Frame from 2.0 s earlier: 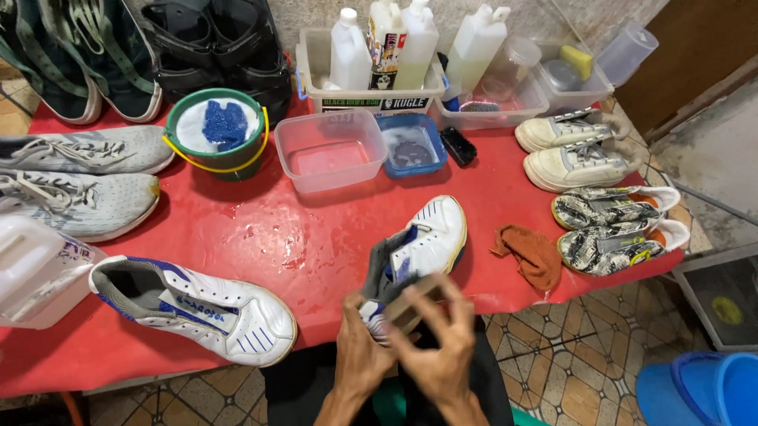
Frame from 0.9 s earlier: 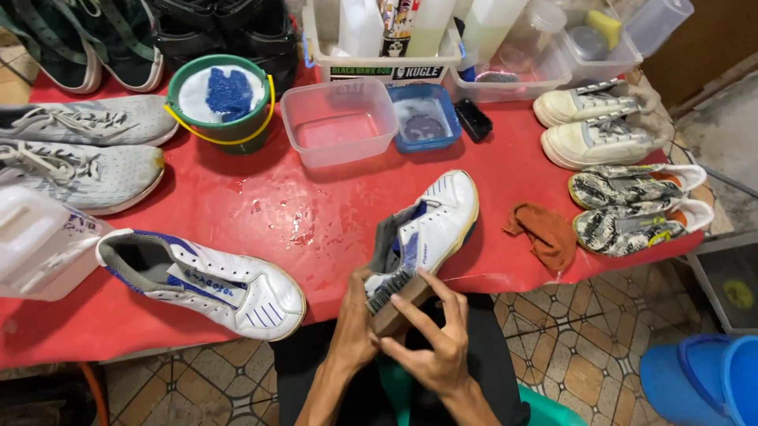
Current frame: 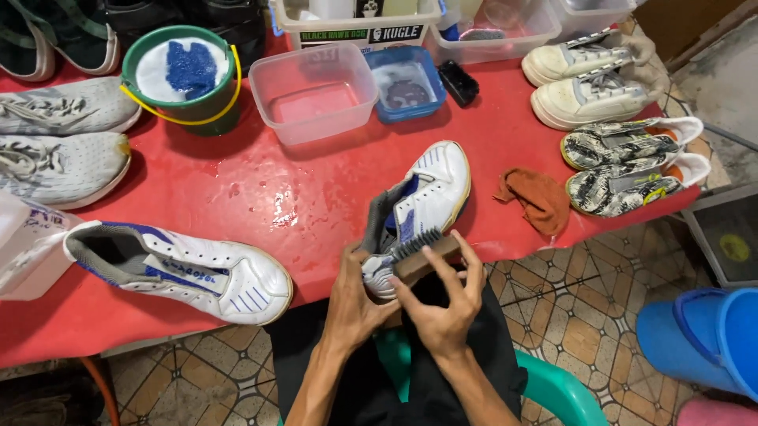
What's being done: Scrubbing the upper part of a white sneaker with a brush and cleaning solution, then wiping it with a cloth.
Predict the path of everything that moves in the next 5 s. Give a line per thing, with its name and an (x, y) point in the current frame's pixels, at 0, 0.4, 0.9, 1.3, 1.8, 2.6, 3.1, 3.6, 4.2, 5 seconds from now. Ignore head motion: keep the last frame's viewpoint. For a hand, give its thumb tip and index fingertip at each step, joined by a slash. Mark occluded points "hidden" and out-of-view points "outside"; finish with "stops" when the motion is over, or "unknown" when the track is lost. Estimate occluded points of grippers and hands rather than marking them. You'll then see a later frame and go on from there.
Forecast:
wooden scrub brush: (424, 254) (395, 277) (408, 273) (425, 258) (423, 257) (427, 257) (409, 269) (399, 275) (423, 268) (420, 262)
right hand: (384, 289)/(414, 256) (376, 304)/(399, 267) (386, 302)/(410, 263) (382, 294)/(414, 258) (382, 296)/(413, 260) (391, 293)/(419, 258) (387, 301)/(407, 264) (389, 306)/(406, 269) (395, 300)/(421, 264) (388, 300)/(414, 265)

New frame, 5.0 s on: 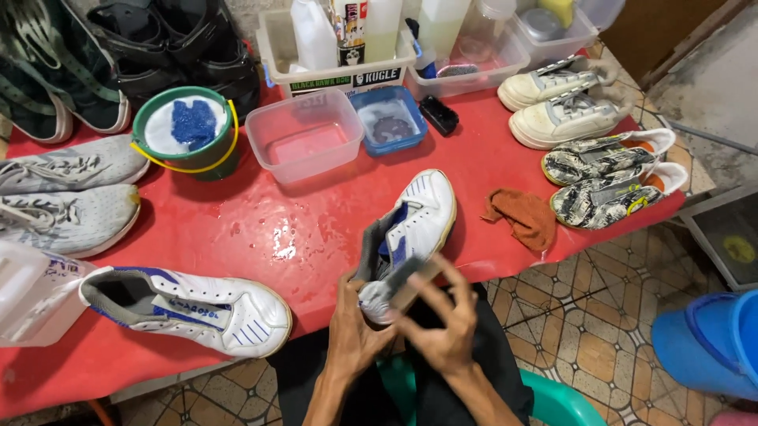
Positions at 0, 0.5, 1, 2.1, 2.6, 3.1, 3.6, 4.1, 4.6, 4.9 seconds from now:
white and blue sneaker: (407, 237) (411, 236) (409, 238) (405, 241) (408, 247) (409, 250) (402, 251) stops
wooden scrub brush: (412, 282) (402, 292) (400, 298) (417, 288) (413, 293) (407, 300) (418, 270) (396, 292) (397, 292) (400, 286)
left hand: (394, 316)/(369, 280) (388, 321)/(372, 280) (403, 322)/(371, 283) (404, 327)/(366, 277) (376, 328)/(363, 275) (381, 262)/(392, 251) (392, 255)/(387, 257) (386, 247)/(380, 254) stops
right hand: (385, 321)/(406, 284) (385, 326)/(398, 287) (392, 328)/(400, 290) (398, 321)/(413, 282) (397, 331)/(409, 288) (396, 339)/(402, 299) (406, 302)/(410, 269) (396, 316)/(398, 284) (401, 312)/(401, 281) (401, 311)/(403, 281)

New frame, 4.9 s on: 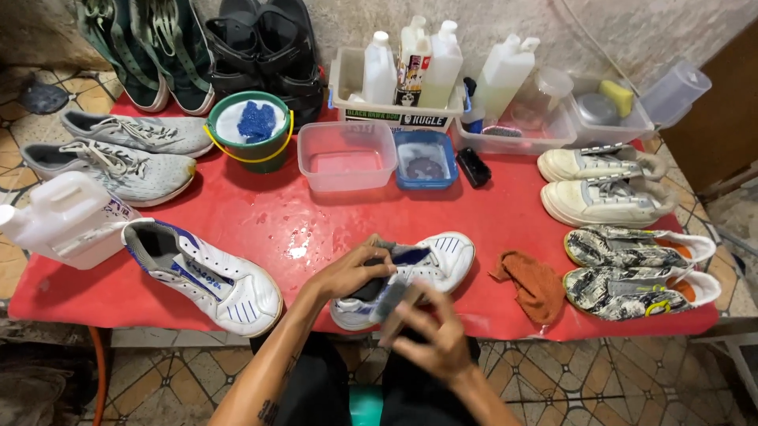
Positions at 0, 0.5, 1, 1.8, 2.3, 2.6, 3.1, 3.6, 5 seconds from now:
wooden scrub brush: (398, 310) (398, 305) (403, 302) (401, 305) (403, 294) (398, 306) (404, 303) (418, 286) (422, 274)
right hand: (394, 335)/(401, 305) (390, 330)/(403, 296) (398, 320)/(405, 289) (395, 317)/(402, 290) (395, 316)/(404, 285) (396, 327)/(398, 295) (391, 326)/(404, 296) (397, 321)/(408, 292) (402, 313)/(415, 284)

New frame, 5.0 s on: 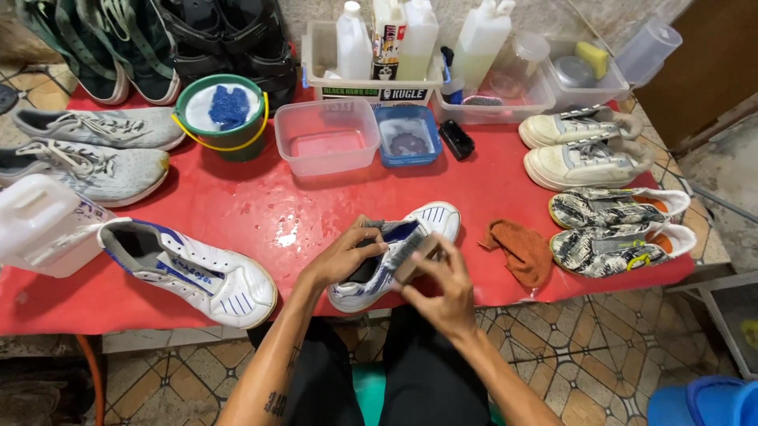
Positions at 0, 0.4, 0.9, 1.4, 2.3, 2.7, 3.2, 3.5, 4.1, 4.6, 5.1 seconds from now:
wooden scrub brush: (412, 256) (393, 281) (406, 272) (412, 272) (407, 290) (376, 317) (401, 301) (416, 280) (415, 263) (408, 277) (391, 290)
right hand: (394, 295)/(406, 266) (393, 305)/(394, 274) (393, 298)/(401, 265) (387, 311)/(400, 285) (379, 321)/(405, 292) (358, 349)/(383, 316) (378, 334)/(398, 302) (396, 313)/(407, 285) (409, 302)/(409, 270) (398, 306)/(400, 277) (393, 317)/(389, 293)

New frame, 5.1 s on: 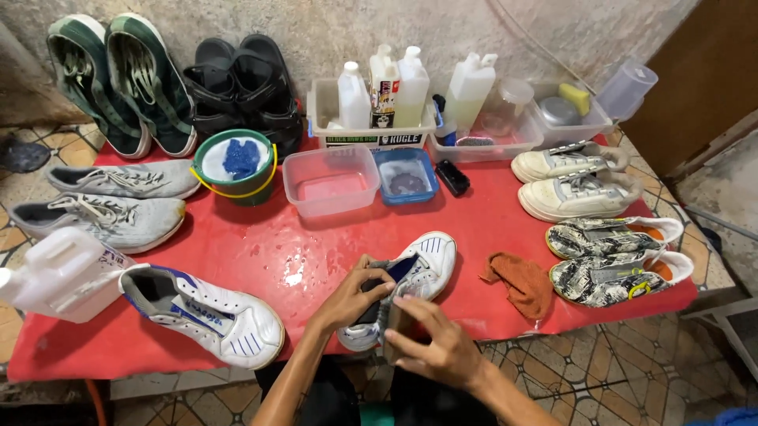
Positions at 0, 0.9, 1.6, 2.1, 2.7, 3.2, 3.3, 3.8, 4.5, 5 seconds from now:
wooden scrub brush: (392, 324) (405, 324) (402, 316) (394, 305) (354, 315) (358, 312) (359, 310) (368, 315) (477, 247) (475, 246)
left hand: (393, 287)/(389, 294) (362, 283)/(380, 282) (390, 345)/(345, 302) (374, 336)/(343, 297) (375, 335)/(347, 298) (374, 338)/(342, 297) (367, 335)/(342, 297) (379, 336)/(344, 297) (383, 328)/(346, 294) (383, 330)/(347, 295)
right hand: (396, 352)/(390, 328) (389, 358)/(409, 323) (381, 347)/(407, 315) (367, 339)/(386, 305) (353, 342)/(354, 307) (356, 340)/(361, 304) (352, 342)/(359, 307) (363, 347)/(372, 312) (458, 256)/(489, 248) (496, 286)/(530, 271)

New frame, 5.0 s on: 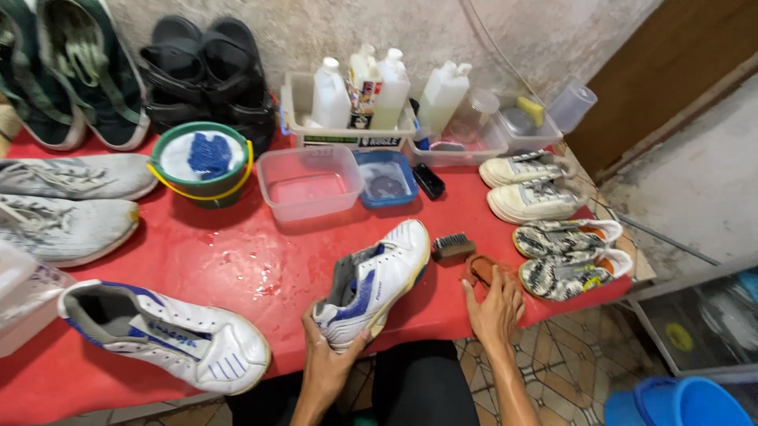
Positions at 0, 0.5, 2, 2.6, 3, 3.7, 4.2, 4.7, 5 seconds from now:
orange cloth: (483, 272) (478, 308) (356, 296) (324, 322) (323, 320) (348, 305) (324, 332) (379, 308) (351, 321)
left hand: (367, 334)/(325, 300) (368, 335)/(325, 299) (375, 348)/(336, 302) (370, 369)/(345, 312) (366, 367)/(336, 325) (364, 344)/(336, 304) (378, 410)/(363, 350) (373, 355)/(343, 306) (366, 355)/(340, 311)
right hand: (466, 283)/(496, 267) (509, 303)/(494, 291) (371, 323)/(375, 292) (319, 361)/(296, 328) (353, 344)/(329, 313) (361, 337)/(359, 312) (321, 364)/(308, 330) (400, 303)/(387, 273) (369, 337)/(358, 308)

